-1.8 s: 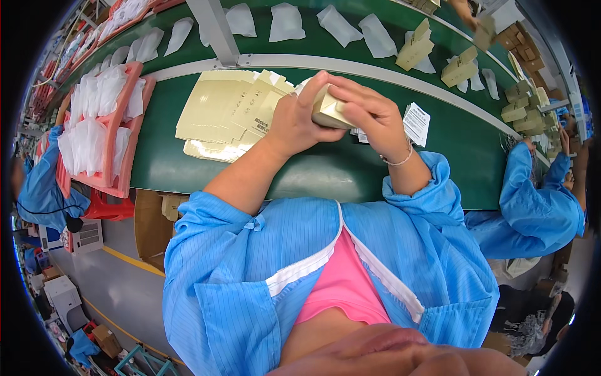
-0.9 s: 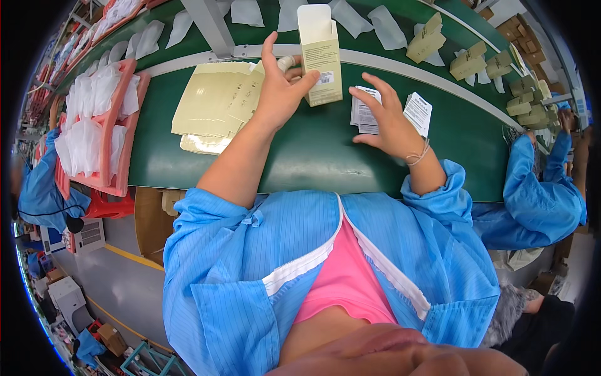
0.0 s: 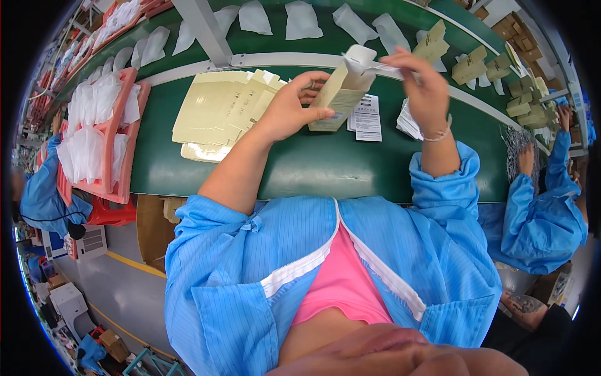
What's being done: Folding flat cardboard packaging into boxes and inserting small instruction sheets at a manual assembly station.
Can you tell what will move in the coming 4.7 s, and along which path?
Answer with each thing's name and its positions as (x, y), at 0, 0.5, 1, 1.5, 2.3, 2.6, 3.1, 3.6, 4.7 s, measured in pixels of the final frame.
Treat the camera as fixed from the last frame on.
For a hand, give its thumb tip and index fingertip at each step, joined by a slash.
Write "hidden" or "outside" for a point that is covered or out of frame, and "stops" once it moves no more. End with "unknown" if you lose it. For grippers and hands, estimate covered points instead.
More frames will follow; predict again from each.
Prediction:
cream cardboard box: (342, 91) (334, 75) (325, 71) (314, 66) (337, 89) (341, 92) (334, 86) (386, 30) (414, 42)
cream cardboard box: hidden hidden hidden hidden hidden hidden hidden (277, 93) (301, 93)
white printed instruction sheet: (383, 70) (374, 54) (303, 164) (308, 171) (361, 64) (358, 67) (347, 69) hidden hidden
left hand: (333, 112)/(329, 76) (330, 101)/(321, 64) (329, 98)/(319, 64) (317, 84)/(300, 54) (330, 110)/(328, 77) (331, 113)/(330, 78) (329, 108)/(325, 73) (288, 108)/(284, 71) (303, 111)/(264, 42)
right hand: (397, 69)/(390, 64) (405, 43)/(395, 36) (332, 82)/(332, 70) (328, 164)/(316, 149) (393, 58)/(383, 57) (379, 51)/(368, 45) (363, 59)/(355, 55) (390, 35)/(396, 33) (288, 145)/(317, 77)

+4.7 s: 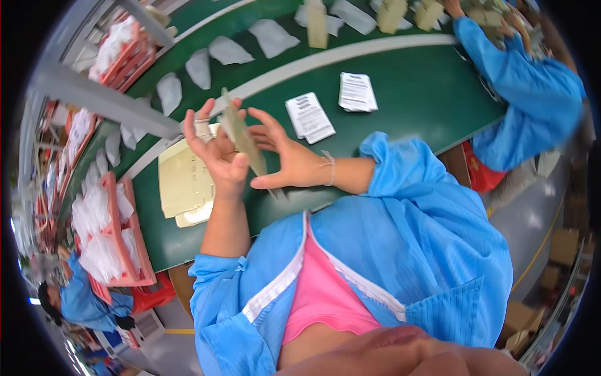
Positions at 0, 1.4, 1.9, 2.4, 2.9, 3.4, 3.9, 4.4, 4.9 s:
cream cardboard box: (242, 136) (461, 169) (445, 177) (218, 219) (196, 196) (205, 156) (210, 149) stops
left hand: (245, 156)/(189, 108) (412, 202)/(390, 130) (378, 200)/(365, 144) (304, 175)/(279, 148) (296, 155)/(243, 124) (275, 142)/(203, 118) (244, 124)/(217, 112) (246, 125)/(224, 109) (266, 133)/(234, 104)
right hand: (256, 188)/(253, 110) (391, 213)/(384, 208) (410, 187)/(405, 171) (300, 154)/(273, 118) (272, 140)/(252, 130) (288, 131)/(269, 100) (331, 138)/(316, 125) (321, 117)/(311, 113) (262, 112)/(256, 101)

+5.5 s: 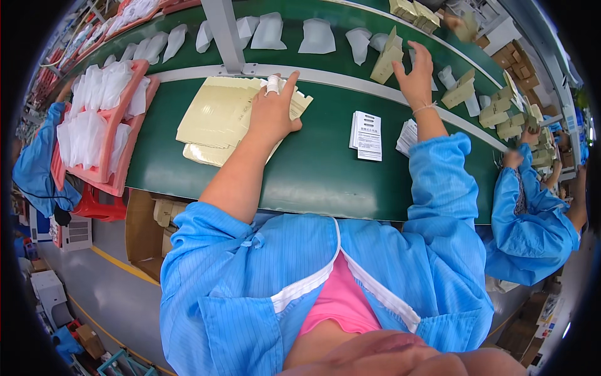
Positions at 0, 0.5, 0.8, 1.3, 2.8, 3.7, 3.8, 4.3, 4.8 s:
cream cardboard box: (289, 105) (336, 113) (329, 102) (321, 111) (310, 97) (333, 161) (329, 139) (322, 126) (314, 113)
white printed instruction sheet: hidden hidden hidden hidden hidden hidden hidden (360, 129) (373, 100)
left hand: (293, 119)/(294, 73) (335, 149)/(311, 62) (337, 145)/(319, 73) (334, 141)/(330, 108) (319, 116)/(325, 85) (327, 181)/(360, 151) (331, 163)/(351, 124) unknown
right hand: (393, 62)/(406, 45) (332, 139)/(360, 61) (344, 124)/(367, 65) (351, 112)/(348, 71) (333, 164)/(331, 137) (344, 201)/(328, 177) (350, 175)/(336, 149) (361, 156)/(361, 144) (391, 96)/(389, 89)

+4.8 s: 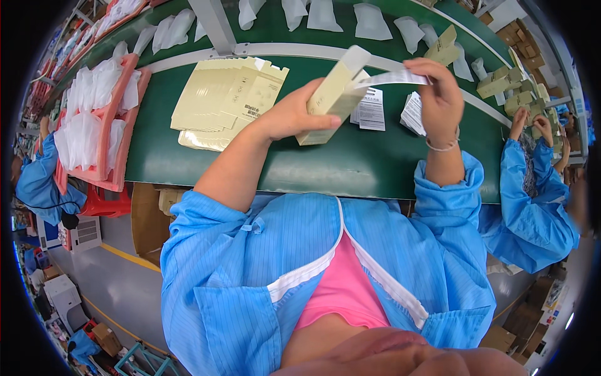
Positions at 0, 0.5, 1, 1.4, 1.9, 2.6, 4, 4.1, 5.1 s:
cream cardboard box: (333, 99) (403, 23) (441, 38) stops
cream cardboard box: hidden hidden (298, 81) (331, 74) (329, 88) (329, 94) (328, 66) (328, 66) (348, 81)
white printed instruction sheet: hidden hidden hidden hidden hidden hidden (366, 108) (366, 108) (368, 70)
left hand: (341, 120)/(335, 79) (299, 98)/(290, 56) (300, 99)/(302, 50) (322, 100)/(313, 40) (322, 101)/(306, 66) (328, 113)/(317, 71) (325, 88)/(312, 59) (326, 89)/(313, 59) (337, 112)/(335, 73)
right hand: (413, 75)/(411, 66) (407, 32)/(412, 29) (387, 51)/(398, 29) (331, 104)/(335, 72) (335, 83)/(334, 50) (339, 99)/(330, 79) (368, 130)/(368, 118) (369, 129)/(369, 117) (371, 68)/(376, 56)

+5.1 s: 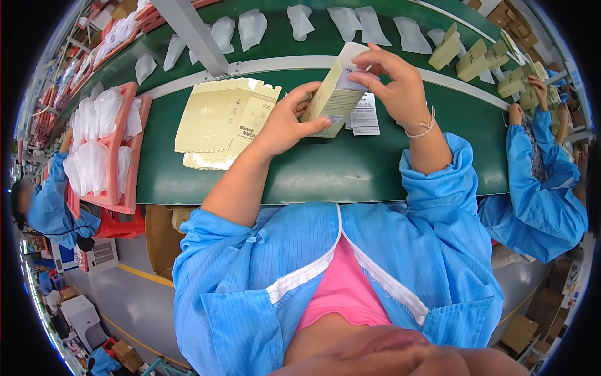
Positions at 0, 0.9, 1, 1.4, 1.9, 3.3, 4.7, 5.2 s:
cream cardboard box: (336, 92) (337, 92) (337, 91) (316, 66) (369, 27) (407, 32) stops
cream cardboard box: hidden hidden hidden hidden (282, 110) (333, 114) (341, 87) (306, 81)
white printed instruction sheet: (353, 79) (357, 90) (357, 90) hidden hidden hidden hidden hidden
left hand: (330, 124)/(324, 86) (330, 126)/(324, 83) (329, 125)/(323, 82) (311, 106)/(301, 68) (292, 118)/(282, 77) (339, 143)/(328, 105) (318, 100)/(290, 69) (308, 92)/(294, 71)
right hand: (356, 77)/(358, 64) (370, 85)/(363, 80) (370, 84)/(361, 79) (345, 73)/(347, 65) (378, 32)/(381, 19) (349, 104)/(342, 66) (361, 130)/(358, 101) (375, 131)/(371, 124)

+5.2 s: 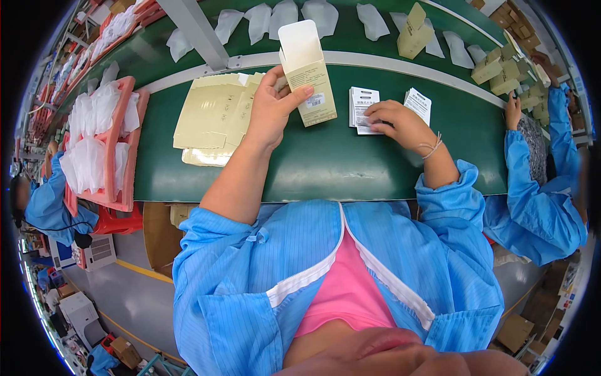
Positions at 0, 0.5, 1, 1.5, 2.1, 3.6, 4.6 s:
cream cardboard box: (308, 77) (323, 95) (372, 26) stops
cream cardboard box: hidden hidden (288, 96) (326, 98) (325, 103) (305, 69) (352, 22)
left hand: (310, 88)/(295, 67) (330, 116)/(319, 80) (291, 114)/(287, 73) (330, 130)/(311, 62) (331, 126)/(321, 89) (302, 83)/(259, 53) (294, 100)/(275, 62)
right hand: (376, 128)/(372, 121) (345, 90)/(337, 80) (378, 28)/(381, 15) (322, 126)/(327, 58) (339, 95)/(334, 56) (373, 131)/(367, 119) (363, 33)/(367, 27)

